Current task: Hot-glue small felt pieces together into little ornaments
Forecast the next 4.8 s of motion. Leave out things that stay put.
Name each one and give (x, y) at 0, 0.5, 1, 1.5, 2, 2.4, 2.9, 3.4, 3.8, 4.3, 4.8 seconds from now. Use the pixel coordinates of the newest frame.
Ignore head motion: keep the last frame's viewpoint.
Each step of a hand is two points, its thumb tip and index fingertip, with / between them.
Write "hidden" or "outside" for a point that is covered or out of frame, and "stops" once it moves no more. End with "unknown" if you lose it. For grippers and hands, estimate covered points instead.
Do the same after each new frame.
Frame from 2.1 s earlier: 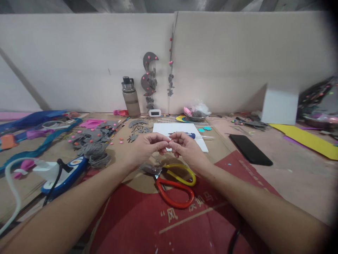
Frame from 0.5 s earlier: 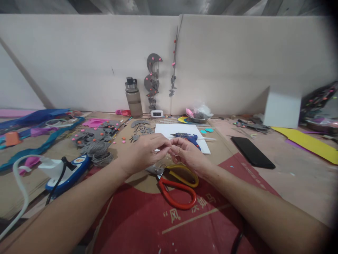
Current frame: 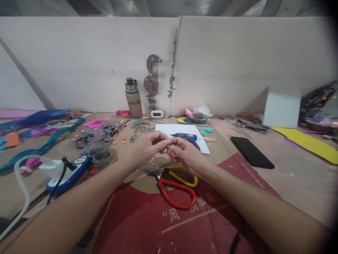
scissors with red and yellow handles: (172, 183) (172, 183) (172, 183) (172, 183) (168, 184) (167, 182) (166, 181) (166, 179) (158, 196) (161, 197) (161, 199)
small blue felt piece: hidden hidden hidden hidden hidden hidden (152, 140) (149, 133) (151, 132) (149, 129) (156, 149)
left hand: (170, 142)/(169, 147) (171, 147)/(170, 147) (165, 135)/(167, 144) (161, 146)/(161, 143) (159, 144)/(158, 145) (156, 147)/(158, 145) (152, 143)/(154, 137) (149, 133)/(148, 131) (151, 132)/(151, 131) (150, 129)/(148, 129) (153, 149)/(155, 148)
right hand: (170, 147)/(168, 146) (172, 144)/(169, 146) (176, 139)/(175, 143) (167, 155)/(170, 161) (161, 196)/(159, 174) (162, 189)/(159, 172) (161, 189)/(158, 171) (169, 185)/(158, 169) (160, 209)/(148, 193) (161, 169)/(157, 167) (173, 216)/(165, 189)

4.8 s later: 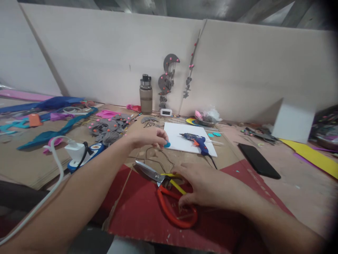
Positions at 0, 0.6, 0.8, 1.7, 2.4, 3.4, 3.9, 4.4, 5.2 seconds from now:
scissors with red and yellow handles: (170, 191) (166, 187) (161, 199) (154, 179) stops
small blue felt piece: (167, 145) (159, 141) (161, 123) (163, 121) (161, 119) (160, 118) (167, 126) (175, 137) (178, 137)
length of thin gray string: (151, 157) (151, 157) (151, 157) (151, 157) (151, 157) (146, 153) (171, 141) (189, 163) (188, 161)
left hand: (165, 145)/(167, 144) (160, 141)/(159, 140) (161, 124)/(159, 123) (164, 120)/(161, 121) (162, 117)/(161, 118) (161, 116)/(159, 117) (170, 127)/(167, 126) (179, 139)/(176, 137) (182, 142)/(181, 141)
right hand: (183, 207)/(175, 182) (184, 193)/(172, 178) (180, 208)/(171, 192) (172, 150)/(169, 151) (163, 159)/(165, 154) (153, 149)/(153, 150) (175, 141)/(173, 143) (182, 138)/(178, 140) (183, 140)/(181, 141)

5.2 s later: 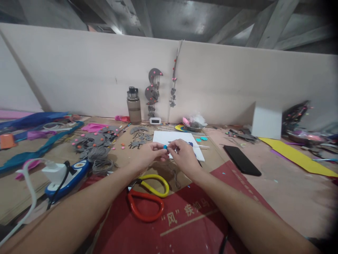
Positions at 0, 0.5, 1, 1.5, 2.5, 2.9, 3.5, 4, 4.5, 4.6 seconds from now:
blue hot glue gun: (190, 145) (187, 145) (184, 145) (185, 132) (181, 132) (179, 133) (174, 136) stops
small blue felt piece: (165, 147) (157, 141) (157, 140) (154, 140) (157, 136) (154, 135) stops
length of thin gray string: (175, 169) (174, 155) (167, 164) (169, 161) (167, 156) (165, 156) stops
left hand: (169, 151)/(168, 150) (162, 144)/(160, 143) (160, 143)/(158, 141) (158, 142)/(155, 142) (161, 140)/(157, 139) (158, 138)/(155, 138) stops
right hand: (170, 149)/(168, 150) (176, 139)/(175, 142) (185, 152)/(189, 151) (182, 141)/(181, 134) (180, 143)/(176, 140) (176, 142)/(175, 141) (173, 146)/(173, 139) stops

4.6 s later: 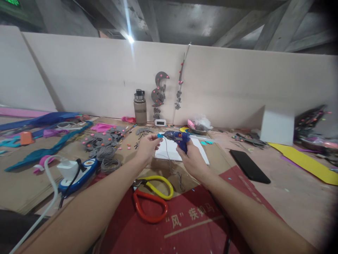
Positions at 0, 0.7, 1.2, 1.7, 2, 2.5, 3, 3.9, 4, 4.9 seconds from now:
blue hot glue gun: (180, 138) (185, 144) (195, 148) hidden hidden hidden hidden hidden hidden hidden
small blue felt piece: (160, 135) (165, 138) (170, 141) (174, 143) (175, 145) (176, 145) (175, 145) (177, 146) (177, 146) (173, 145)
length of thin gray string: (169, 159) (170, 167) (173, 163) (179, 172) (179, 173) stops
left hand: (165, 139)/(161, 139) (170, 143)/(167, 141) (172, 143)/(170, 144) (175, 146)/(173, 148) (177, 146)/(175, 150) (178, 147)/(175, 150) (176, 145)/(174, 149) (176, 146)/(174, 150) (177, 146)/(175, 150) (174, 144)/(171, 148)
right hand: (179, 148)/(179, 141) (184, 149)/(186, 152) (175, 149)/(177, 142) (180, 144)/(180, 146) (181, 143)/(181, 145) (182, 143)/(182, 145) (182, 142)/(182, 146) (183, 140)/(186, 154) (183, 139)/(186, 154) (180, 142)/(179, 145)

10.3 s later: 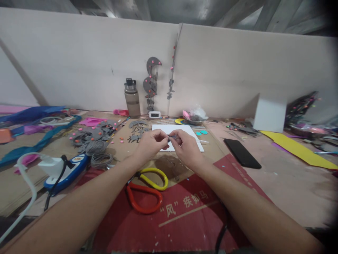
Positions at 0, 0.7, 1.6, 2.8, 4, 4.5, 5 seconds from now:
blue hot glue gun: hidden (189, 137) (183, 137) hidden (174, 127) stops
small blue felt piece: (168, 139) (167, 137) (151, 124) (151, 121) stops
length of thin gray string: (173, 168) (173, 167) (164, 155) (162, 147) stops
left hand: (169, 140)/(169, 142) (168, 135)/(166, 137) (150, 121)/(148, 123) (150, 119)/(149, 121) stops
right hand: (172, 139)/(170, 137) (171, 140)/(170, 143) (186, 133)/(189, 135) unknown

